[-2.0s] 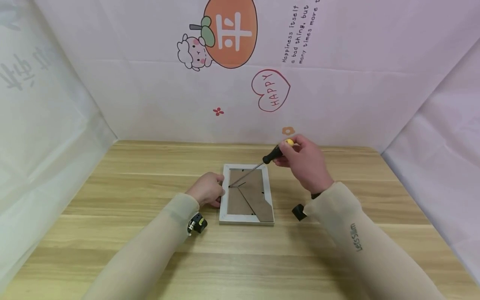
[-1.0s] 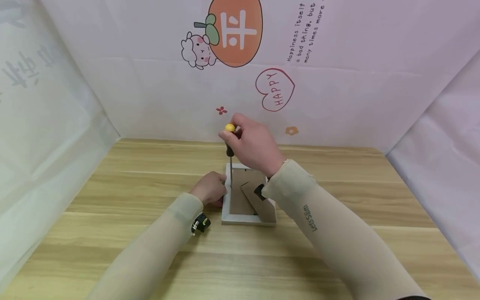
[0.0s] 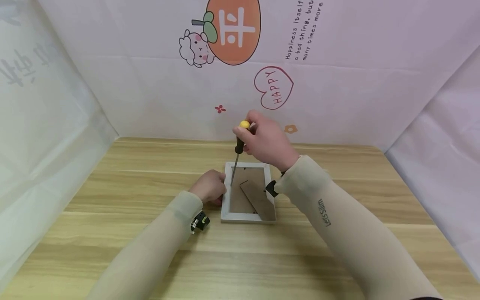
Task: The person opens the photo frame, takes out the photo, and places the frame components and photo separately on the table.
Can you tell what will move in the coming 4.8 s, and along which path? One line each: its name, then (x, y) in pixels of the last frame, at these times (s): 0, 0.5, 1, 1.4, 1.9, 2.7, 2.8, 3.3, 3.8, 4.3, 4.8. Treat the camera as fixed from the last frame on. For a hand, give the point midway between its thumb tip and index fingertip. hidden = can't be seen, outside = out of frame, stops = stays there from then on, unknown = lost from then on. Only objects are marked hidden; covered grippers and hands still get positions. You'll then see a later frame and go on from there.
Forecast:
black and yellow screwdriver: (239, 152) (222, 153) (230, 154) (257, 159) (284, 189) (292, 203) (296, 203) (333, 198) (347, 204) stops
right hand: (244, 132) (217, 132) (232, 135) (274, 147) (303, 191) (310, 212) (313, 213) (352, 213) (366, 219) (301, 211) (270, 226)

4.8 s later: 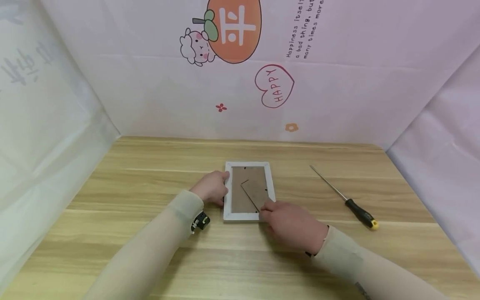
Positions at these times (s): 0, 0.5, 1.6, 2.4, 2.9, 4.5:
white photo frame with brown backing: (250, 191) (254, 193) (260, 189) stops
left hand: (232, 183) (226, 194) (233, 199) (235, 211) (230, 186) (229, 185)
right hand: (271, 224) (280, 224) (289, 224) (291, 206) (291, 204) unknown

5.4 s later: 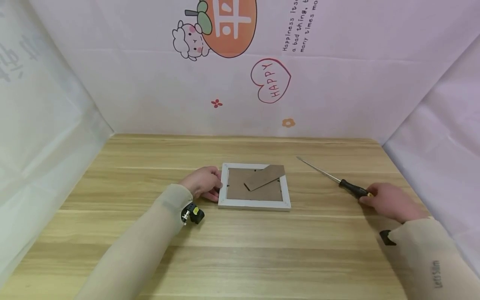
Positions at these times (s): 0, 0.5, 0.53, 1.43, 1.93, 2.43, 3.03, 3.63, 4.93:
black and yellow screwdriver: (341, 182) (347, 165) (347, 165) (317, 167) (291, 173) (283, 173) (279, 169) (281, 180) (248, 153)
right hand: (369, 198) (380, 169) (381, 168) (350, 164) (322, 166) (312, 164) (308, 160) (311, 175) (263, 132)

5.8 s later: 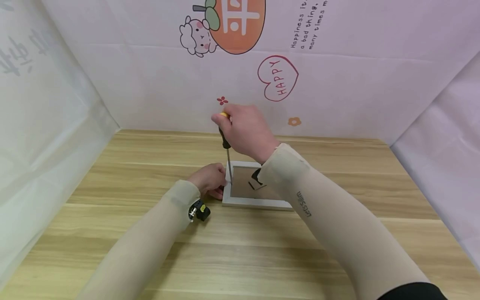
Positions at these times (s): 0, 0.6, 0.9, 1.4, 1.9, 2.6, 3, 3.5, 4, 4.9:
black and yellow screwdriver: (227, 147) (224, 149) (228, 148) (264, 154) (287, 183) (301, 195) (318, 200) (365, 200) (372, 201) (374, 203)
left hand: (232, 180) (231, 180) (231, 181) (232, 181) (231, 181) (232, 181) (231, 181) (232, 182) (232, 181) (233, 170)
right hand: (227, 123) (220, 127) (228, 124) (279, 142) (308, 186) (322, 202) (336, 208) (380, 212) (377, 207) (293, 208)

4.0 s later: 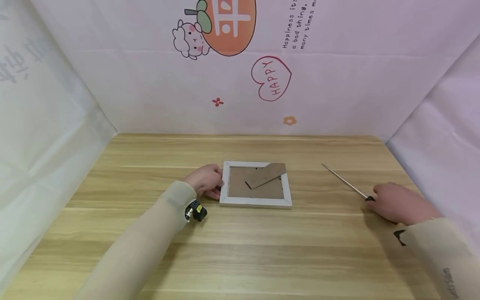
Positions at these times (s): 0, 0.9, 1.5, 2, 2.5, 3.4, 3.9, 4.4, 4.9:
left hand: (228, 181) (229, 170) (233, 171) (233, 171) (234, 170) (230, 183) (223, 179) (220, 183) (236, 186)
right hand: (372, 204) (288, 206) (287, 207) (284, 205) (259, 203) (257, 206) (266, 208) (274, 207) (275, 205)

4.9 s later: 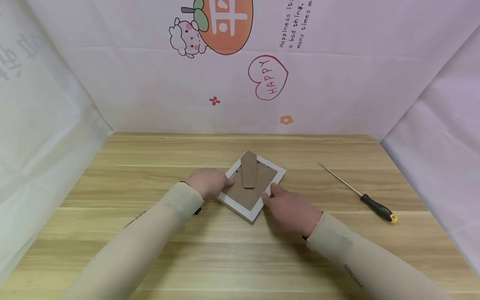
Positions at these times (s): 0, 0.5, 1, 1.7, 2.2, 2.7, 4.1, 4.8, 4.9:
black and yellow screwdriver: (363, 197) (363, 197) (363, 197) (363, 197) (363, 197) (355, 193) (341, 163) (272, 171) (267, 172)
left hand: (233, 184) (231, 199) (231, 205) (230, 179) stops
right hand: (272, 204) (276, 200) (276, 197) (281, 192) unknown

